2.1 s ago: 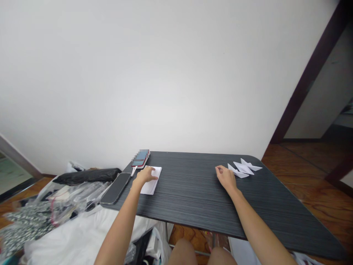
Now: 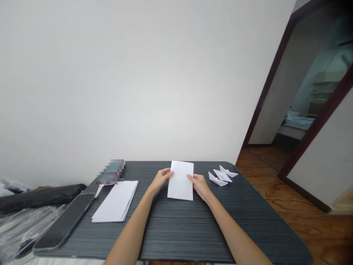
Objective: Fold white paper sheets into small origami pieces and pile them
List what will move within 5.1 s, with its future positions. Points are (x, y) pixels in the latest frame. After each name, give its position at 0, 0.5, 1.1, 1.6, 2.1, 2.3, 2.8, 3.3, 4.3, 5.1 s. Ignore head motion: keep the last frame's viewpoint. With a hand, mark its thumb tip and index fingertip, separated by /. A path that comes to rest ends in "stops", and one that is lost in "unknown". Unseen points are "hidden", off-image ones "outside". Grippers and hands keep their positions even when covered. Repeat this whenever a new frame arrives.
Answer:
white paper sheet: (181, 180) (180, 178) (181, 183) (182, 183) (184, 177) (183, 185) (183, 189) (183, 189) (181, 185) (171, 175)
left hand: (173, 173)/(175, 171) (172, 174)/(173, 177) (172, 177)/(175, 176) (174, 177)/(175, 178) (180, 181)/(181, 179) (177, 174)/(181, 174) (179, 176)/(181, 173) (179, 175)/(181, 175) (174, 172)/(176, 171) (161, 167)/(162, 166)
right hand: (188, 176)/(185, 176) (188, 177)/(184, 174) (189, 178)/(186, 175) (191, 176)/(188, 173) (192, 174)/(190, 174) (191, 175)/(189, 175) (187, 177)/(186, 178) (187, 177)/(186, 178) (186, 178)/(183, 182) (183, 192)/(181, 194)

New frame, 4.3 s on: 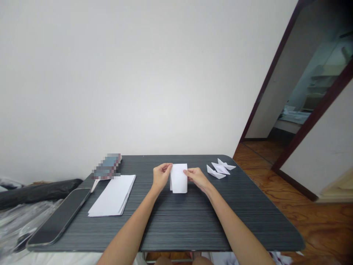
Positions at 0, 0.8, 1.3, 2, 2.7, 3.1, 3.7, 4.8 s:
white paper sheet: (179, 178) (169, 168) (173, 170) (178, 182) (179, 180) (182, 170) (185, 174) (187, 174)
left hand: (172, 166)/(173, 165) (159, 161)/(159, 159) (162, 162)/(162, 160) (177, 172)/(177, 175) (175, 172)/(178, 172) (174, 167)/(175, 167) (175, 167)/(177, 168) (181, 172)/(181, 174)
right hand: (184, 171)/(181, 175) (181, 185)/(179, 187) (181, 173)/(180, 176) (183, 173)/(179, 177) (187, 171)/(186, 175) (185, 170)/(181, 169) (188, 172)/(184, 167) (192, 172)/(185, 170)

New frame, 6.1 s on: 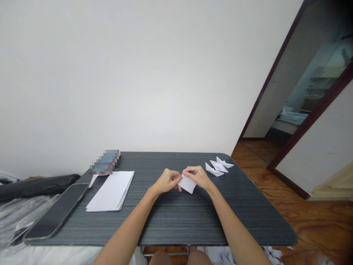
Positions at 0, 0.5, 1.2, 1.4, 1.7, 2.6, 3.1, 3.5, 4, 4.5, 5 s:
white paper sheet: (188, 183) (186, 178) (183, 170) (184, 173) (186, 175) (185, 171) (185, 174) (184, 172) (182, 173) (181, 172) (183, 176)
left hand: (184, 178)/(183, 184) (182, 174)/(181, 178) (177, 169)/(178, 168) (179, 173)/(181, 165) (179, 175)/(182, 174) (179, 171)/(179, 168) (181, 172)/(181, 167) (179, 171)/(179, 163) (181, 174)/(183, 167) (176, 174)/(179, 173) (177, 167)/(179, 182)
right hand: (184, 173)/(182, 176) (186, 170)/(185, 174) (187, 166)/(184, 168) (187, 166)/(183, 169) (187, 168)/(184, 172) (187, 166)/(189, 170) (186, 168)/(190, 171) (186, 170)/(189, 156) (186, 171)/(185, 163) (187, 169)/(183, 171) (185, 174)/(183, 179)

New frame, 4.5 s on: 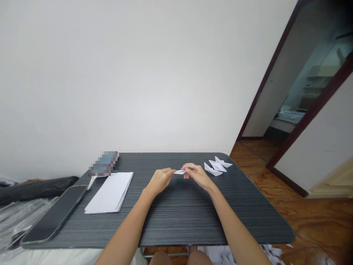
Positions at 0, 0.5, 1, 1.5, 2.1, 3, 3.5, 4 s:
white paper sheet: (180, 172) (182, 177) (183, 179) (184, 181) (184, 178) (179, 173) (179, 174) (180, 177)
left hand: (174, 175)/(178, 174) (176, 168)/(178, 183) (176, 172)/(178, 179) (178, 176)/(177, 182) (178, 174)/(178, 181) (175, 169)/(178, 168) (175, 169)/(175, 168) (176, 170)/(175, 168)
right hand: (186, 169)/(182, 171) (184, 174)/(181, 179) (185, 176)/(179, 174) (185, 177)/(182, 180) (183, 174)/(181, 176) (182, 171)/(181, 169) (180, 173)/(180, 172) (179, 175)/(180, 175)

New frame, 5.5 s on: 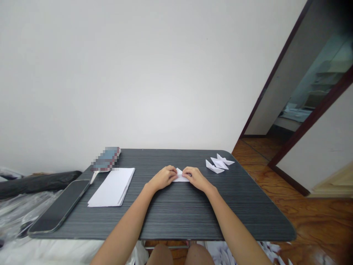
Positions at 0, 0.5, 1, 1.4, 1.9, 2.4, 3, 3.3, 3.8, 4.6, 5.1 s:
white paper sheet: (180, 176) (179, 175) (176, 172) (175, 171) (175, 172) (175, 171) (175, 170) (175, 171) (176, 172) (175, 166) (173, 168)
left hand: (178, 177)/(179, 179) (172, 172)/(174, 173) (170, 173)/(178, 173) (169, 174)/(173, 176) (170, 172)/(170, 167) (172, 170)/(171, 170) (170, 171)/(172, 169) (169, 172)/(172, 172) (169, 176)/(173, 179) (169, 166)/(168, 163) (168, 165)/(170, 168)
right hand: (183, 175)/(182, 178) (185, 172)/(184, 174) (184, 173)/(177, 173) (183, 178)/(178, 172) (179, 174)/(179, 170) (182, 171)/(179, 169) (181, 171)/(179, 170) (181, 172)/(178, 169) (184, 176)/(178, 178) (180, 169)/(180, 169) (179, 172)/(178, 169)

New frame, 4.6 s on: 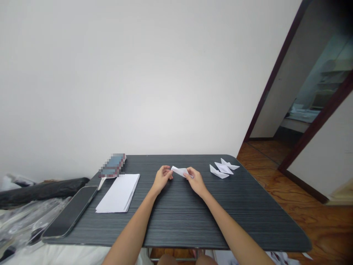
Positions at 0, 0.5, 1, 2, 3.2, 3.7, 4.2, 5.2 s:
left hand: (173, 171)/(172, 168) (172, 170)/(174, 174) (172, 172)/(173, 174) (174, 172)/(176, 170) (172, 183)/(174, 182) (181, 179)/(180, 180) (179, 172)/(179, 176) (177, 167)/(177, 168)
right hand: (184, 174)/(184, 175) (183, 177)/(182, 174) (190, 174)/(185, 172) (193, 171)/(191, 170) (192, 185)/(188, 184) (193, 182)/(190, 183) (183, 169)/(185, 171) (187, 170)/(183, 167)

